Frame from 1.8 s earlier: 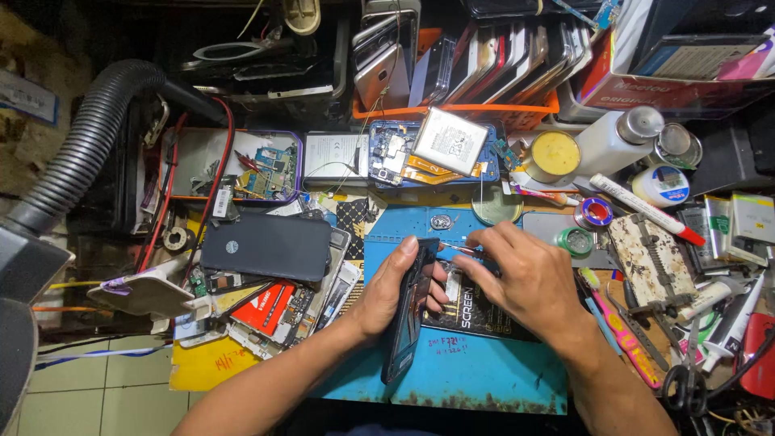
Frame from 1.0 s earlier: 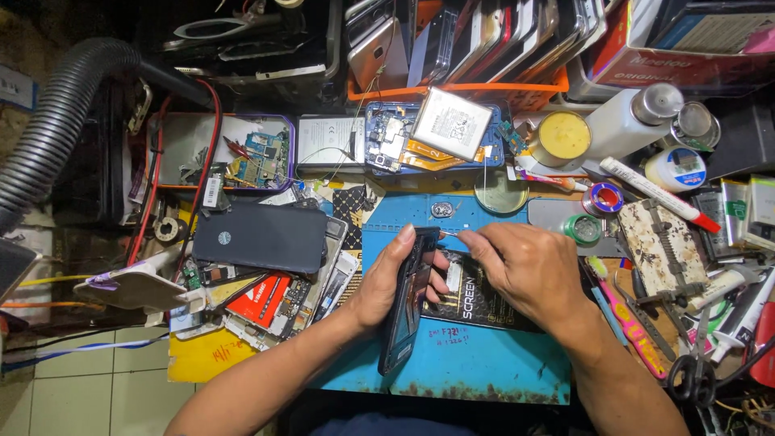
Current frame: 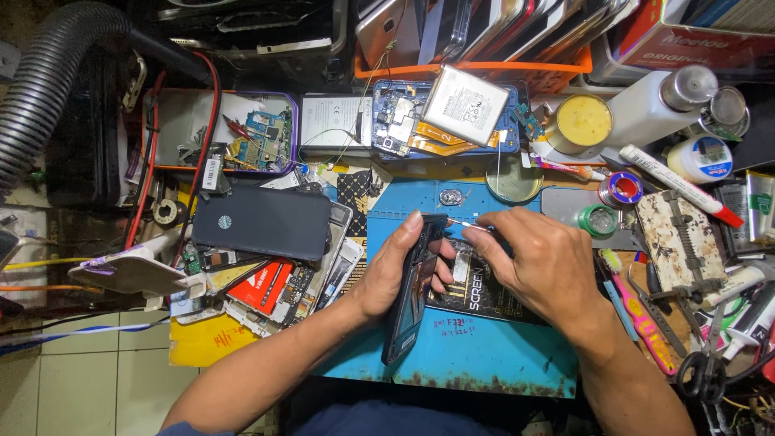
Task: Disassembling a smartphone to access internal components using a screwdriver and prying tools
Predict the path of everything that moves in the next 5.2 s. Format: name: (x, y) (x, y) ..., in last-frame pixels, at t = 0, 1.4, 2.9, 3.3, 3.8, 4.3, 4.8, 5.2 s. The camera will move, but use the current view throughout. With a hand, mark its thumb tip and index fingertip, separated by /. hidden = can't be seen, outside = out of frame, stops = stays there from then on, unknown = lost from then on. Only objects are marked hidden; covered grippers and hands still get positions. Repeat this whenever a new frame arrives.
left hand: (417, 217)/(455, 224) (432, 234)/(462, 233) (393, 208)/(456, 218) (396, 207)/(453, 217) (415, 221)/(449, 222) (421, 222)/(449, 229) (426, 225)/(450, 232) (426, 226)/(449, 236)
right hand: (470, 229)/(480, 225) (469, 233)/(482, 223) (466, 227)/(463, 217) (469, 228)/(465, 224) (481, 226)/(472, 233) (471, 230)/(473, 230) (471, 236)/(482, 228) (480, 234)/(483, 242)

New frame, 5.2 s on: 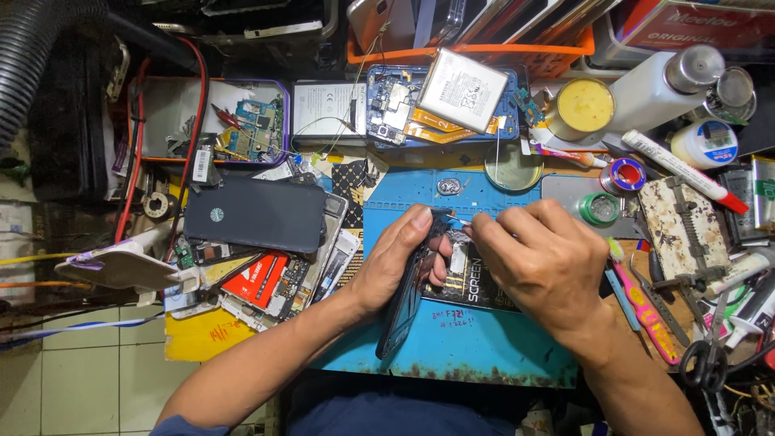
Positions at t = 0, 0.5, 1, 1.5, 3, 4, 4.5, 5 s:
black smartphone with back cover removed: (409, 285) (413, 287) (411, 278) (423, 291) (425, 289) (421, 289) stops
slim dark-handled precision screwdriver: (475, 226) (473, 222) (505, 228) (528, 262) (523, 251) (482, 239) (480, 238) (475, 239)
left hand: (423, 216)/(448, 226) (425, 212)/(452, 200) (401, 201)/(454, 194) (406, 210)/(479, 214) (417, 205)/(480, 220) stops
right hand: (478, 224)/(482, 231) (471, 222)/(478, 221) (491, 227)/(495, 216) (525, 263)/(528, 247) (516, 254)/(514, 242) (482, 246)/(491, 243) (495, 242)/(510, 260) (474, 238)/(502, 254)

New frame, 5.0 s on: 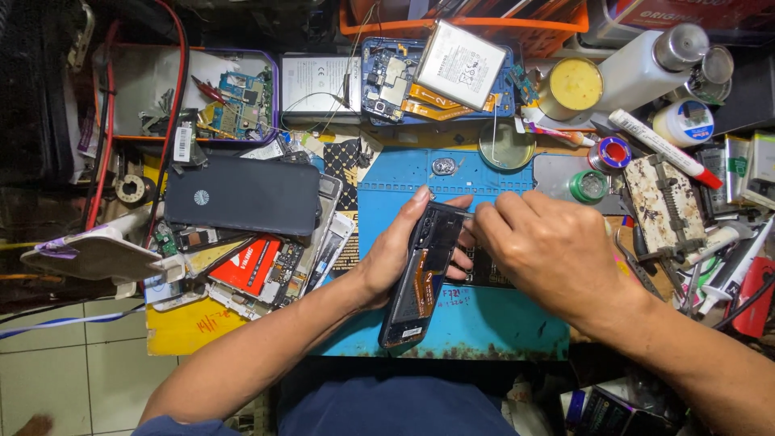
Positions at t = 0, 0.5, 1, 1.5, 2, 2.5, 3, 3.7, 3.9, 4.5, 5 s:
slim dark-handled precision screwdriver: (477, 218) (478, 218) (481, 217) (482, 219) (478, 217) (527, 244) (538, 229) (505, 230) (501, 229) (487, 219) (493, 222)
right hand: (476, 217)/(504, 232) (491, 219)/(504, 239) (472, 221)/(508, 239) (468, 223)/(507, 234) (486, 212)/(508, 240) (569, 238)/(573, 231) (529, 239)/(534, 226) (499, 229)/(497, 221) (497, 230)/(495, 223) (486, 212)/(518, 241) (469, 227)/(510, 228)

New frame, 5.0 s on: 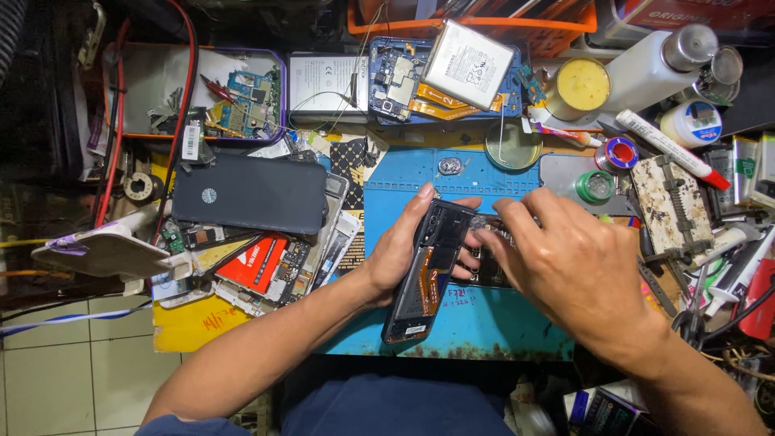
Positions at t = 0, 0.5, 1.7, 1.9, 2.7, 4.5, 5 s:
black smartphone with back cover removed: (427, 271) (428, 272) (429, 270) (428, 268) (421, 252) (459, 203) (461, 206)
slim dark-handled precision screwdriver: (499, 222) (504, 222) (501, 311) (523, 378) (557, 237) (591, 234) (591, 234)
left hand: (426, 185)/(483, 201) (428, 184)/(485, 202) (426, 184)/(485, 203) (422, 181)/(484, 201) (381, 168)/(465, 169) unknown
right hand: (476, 226)/(516, 227) (504, 221)/(514, 217) (484, 317)/(493, 304) (529, 382)/(530, 379) (556, 246)/(562, 218) (486, 217)/(479, 201) (485, 220)/(480, 200)

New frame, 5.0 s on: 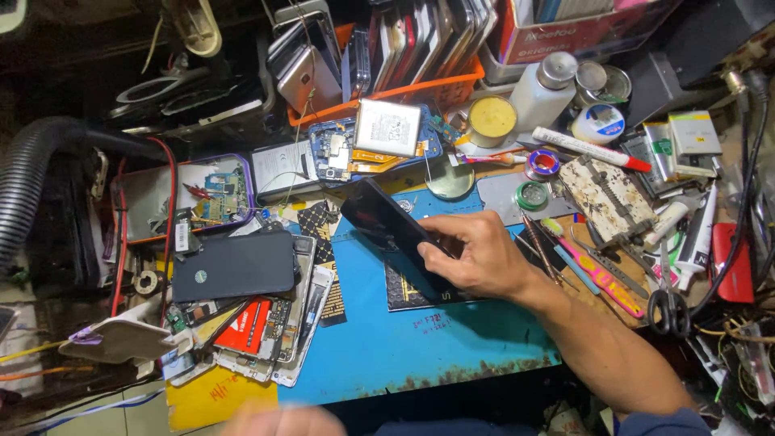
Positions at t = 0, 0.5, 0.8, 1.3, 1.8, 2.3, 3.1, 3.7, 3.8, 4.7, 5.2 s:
black smartphone with back cover removed: (400, 240) (369, 257) (365, 279) (313, 354) (269, 320) (248, 285) (239, 277) (239, 277) (239, 276) (237, 284) (346, 292)
left hand: (306, 358)/(299, 347) (365, 227)/(368, 210) (357, 244)/(376, 223) (304, 328)/(334, 289) (245, 283)/(283, 250) (228, 250)/(259, 234) (221, 243)/(246, 229) (220, 242)/(244, 228) (220, 242)/(244, 227) (228, 251)/(248, 237) (362, 263)/(373, 250)
right hand: (422, 247)/(416, 231) (372, 314)/(370, 266) (365, 199)/(353, 184) (264, 212)/(244, 216) (255, 204)/(244, 203) (241, 207)/(235, 208) (245, 209)/(240, 212) (243, 207)/(238, 209) (244, 205)/(239, 209) (273, 188)/(261, 187) (381, 229)/(369, 206)

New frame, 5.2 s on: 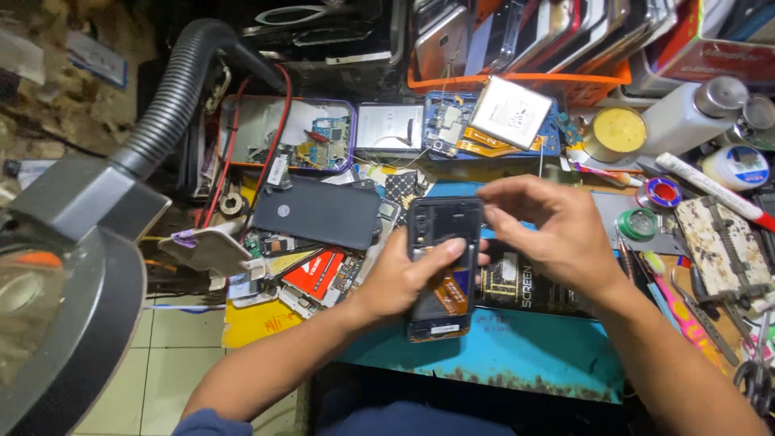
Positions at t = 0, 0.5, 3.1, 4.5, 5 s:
black smartphone with back cover removed: (442, 269) (464, 276) (477, 314) (500, 316) (490, 316)
left hand: (470, 245)/(479, 235) (490, 249)/(497, 243) (502, 294)/(506, 288) (526, 294)/(527, 288) (514, 291)/(517, 281)
right hand: (487, 216)/(482, 190) (507, 222)/(504, 206) unknown

